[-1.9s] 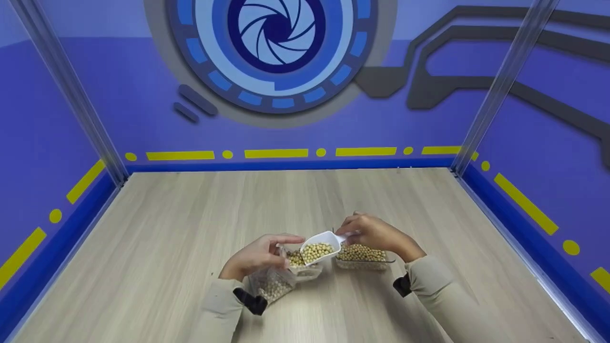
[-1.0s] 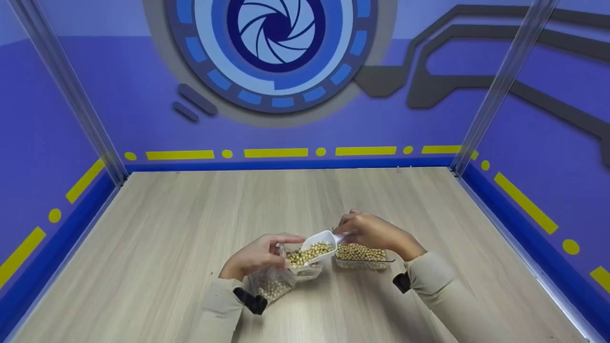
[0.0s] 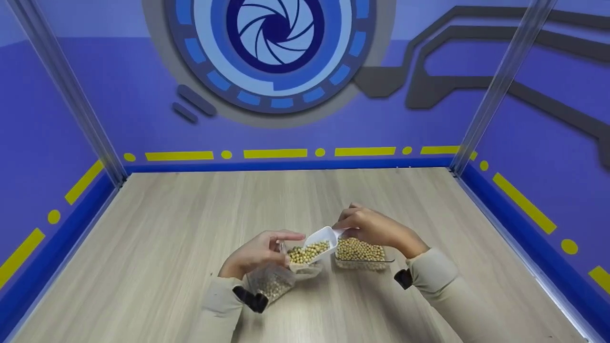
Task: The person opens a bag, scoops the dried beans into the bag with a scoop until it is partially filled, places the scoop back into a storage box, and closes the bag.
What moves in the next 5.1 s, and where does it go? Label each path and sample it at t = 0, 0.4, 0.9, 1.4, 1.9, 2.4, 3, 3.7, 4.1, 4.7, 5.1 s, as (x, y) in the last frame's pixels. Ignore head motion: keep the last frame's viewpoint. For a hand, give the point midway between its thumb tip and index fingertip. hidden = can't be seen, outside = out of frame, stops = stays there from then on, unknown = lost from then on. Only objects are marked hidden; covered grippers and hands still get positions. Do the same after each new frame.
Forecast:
white plastic scoop: (324, 239) (325, 235) (328, 234) (340, 232) (358, 235) (367, 240) (362, 249) stops
clear zip bag with beans: (281, 274) (282, 272) (283, 272) (284, 271) (285, 272) (284, 272) (284, 271) (284, 272) (284, 272) (286, 269) (298, 262)
left hand: (299, 252) (300, 248) (300, 247) (301, 249) (299, 252) (293, 250) (291, 242) (287, 244) (286, 246) (285, 241) (287, 236)
right hand: (341, 237) (341, 231) (342, 227) (354, 227) (372, 233) (381, 241) (376, 247) (339, 258) (326, 269) (327, 257) (332, 241)

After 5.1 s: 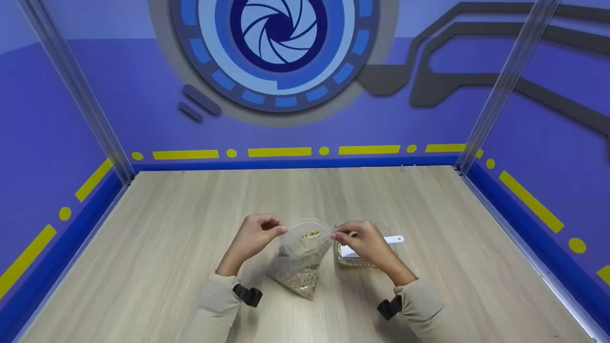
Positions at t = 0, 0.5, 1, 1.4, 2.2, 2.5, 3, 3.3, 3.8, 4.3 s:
left hand: (290, 234) (290, 233) (290, 232) (289, 231) (295, 231) (292, 232) (299, 231) stops

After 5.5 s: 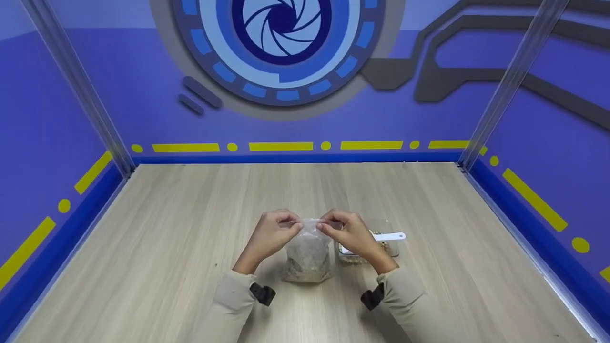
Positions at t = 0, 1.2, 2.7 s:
left hand: (305, 228) (299, 229) (285, 221)

